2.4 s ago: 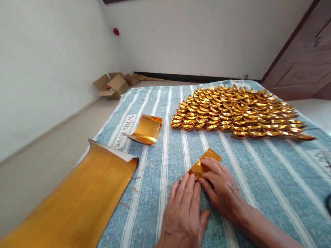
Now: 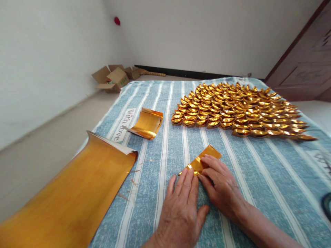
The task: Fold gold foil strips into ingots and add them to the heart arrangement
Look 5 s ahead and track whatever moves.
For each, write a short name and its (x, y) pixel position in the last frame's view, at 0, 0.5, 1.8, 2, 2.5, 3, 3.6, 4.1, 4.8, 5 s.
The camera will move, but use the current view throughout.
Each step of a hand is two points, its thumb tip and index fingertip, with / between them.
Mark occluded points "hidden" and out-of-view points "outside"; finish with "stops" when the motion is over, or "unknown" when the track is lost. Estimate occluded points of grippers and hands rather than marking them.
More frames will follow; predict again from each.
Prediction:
left hand: (202, 202)/(200, 179) (201, 201)/(200, 179) (203, 201)/(199, 177) (203, 202)/(200, 178) (202, 201)/(200, 178) (204, 201)/(199, 176) (205, 201)/(200, 177) (203, 203)/(199, 177) (189, 197)/(186, 176) (186, 196)/(183, 177)
right hand: (204, 174)/(199, 178) (205, 173)/(199, 177) (213, 175)/(202, 172) (214, 176)/(202, 175) (209, 181)/(198, 174) (216, 180)/(201, 173) (211, 184)/(198, 176) stops

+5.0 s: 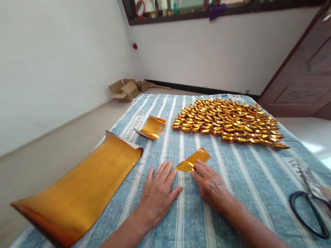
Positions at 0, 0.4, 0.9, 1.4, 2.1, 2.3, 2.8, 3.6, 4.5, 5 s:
small folded gold foil strip: (193, 161) (193, 161) (192, 164) (186, 174) (184, 184) (183, 184) (183, 183) (184, 175) stops
left hand: (179, 186)/(177, 172) (176, 185)/(174, 171) (185, 187)/(186, 173) (179, 172)/(183, 175) (186, 168)/(193, 171) (185, 173)/(189, 176) (180, 210)/(180, 196) (176, 186)/(182, 183) (172, 184)/(178, 179) (170, 183)/(174, 183)
right hand: (198, 176)/(191, 176) (197, 176)/(191, 175) (193, 179)/(188, 179) (184, 201)/(183, 207) (196, 181)/(187, 180) (193, 185)/(187, 182) (188, 190)/(186, 182) (186, 184)/(188, 184) stops

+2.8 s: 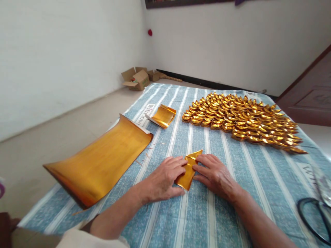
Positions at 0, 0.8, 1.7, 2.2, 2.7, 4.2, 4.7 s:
small folded gold foil strip: (189, 170) (190, 163) stops
left hand: (184, 193)/(185, 181) (182, 171)/(188, 169) (178, 169)/(184, 165) (176, 168)/(180, 169) (177, 168)/(179, 171) (176, 168)/(181, 169) (179, 168)/(181, 173)
right hand: (193, 177)/(191, 169) (192, 171)/(193, 172) (192, 171)/(194, 173) (192, 170)/(194, 173) (192, 170)/(195, 172) (195, 172)/(190, 170) (196, 172)/(190, 171)

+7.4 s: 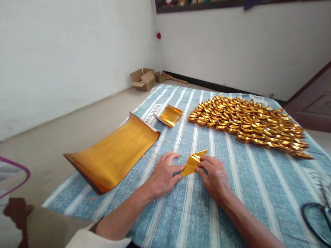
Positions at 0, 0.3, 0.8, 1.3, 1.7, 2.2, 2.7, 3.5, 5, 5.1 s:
small folded gold foil strip: (193, 163) (193, 163) (193, 163) (193, 162) (194, 162) (194, 161) (193, 161) (198, 160) stops
left hand: (180, 177)/(186, 169) (181, 176)/(187, 169) (180, 177)/(186, 169) (182, 174)/(186, 167) (187, 169)/(186, 166) (185, 167)/(186, 168) (184, 167)/(185, 165) (193, 156)/(189, 162) stops
right hand: (198, 167)/(198, 169) (189, 170)/(197, 169) (199, 167)/(200, 167) (200, 166)/(198, 163) (201, 164)/(198, 158) (206, 144)/(205, 147) (199, 156)/(201, 147) (207, 159)/(207, 158) (205, 159)/(208, 165) (206, 158)/(208, 164)

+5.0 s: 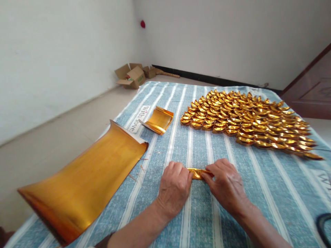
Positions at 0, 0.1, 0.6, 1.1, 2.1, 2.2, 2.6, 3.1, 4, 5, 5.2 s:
right hand: (204, 171)/(208, 179) (205, 171)/(208, 178) (205, 170)/(208, 177) (205, 169)/(208, 176) (202, 173)/(202, 181) (202, 174)/(202, 180) (202, 175)/(200, 177) (203, 176)/(199, 175) stops

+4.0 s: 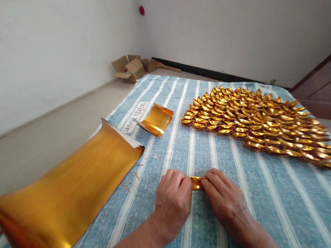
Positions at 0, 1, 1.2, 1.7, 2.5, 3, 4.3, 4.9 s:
left hand: (190, 182)/(190, 191) (190, 184)/(192, 189) (190, 184)/(192, 190) (192, 184)/(192, 189) (194, 186)/(194, 189) (189, 185)/(193, 189) (194, 186)/(194, 186) (195, 187)/(193, 184)
right hand: (207, 188)/(200, 183) (208, 189)/(200, 184) (207, 189)/(199, 184) (204, 188)/(197, 182) (201, 187)/(197, 186) stops

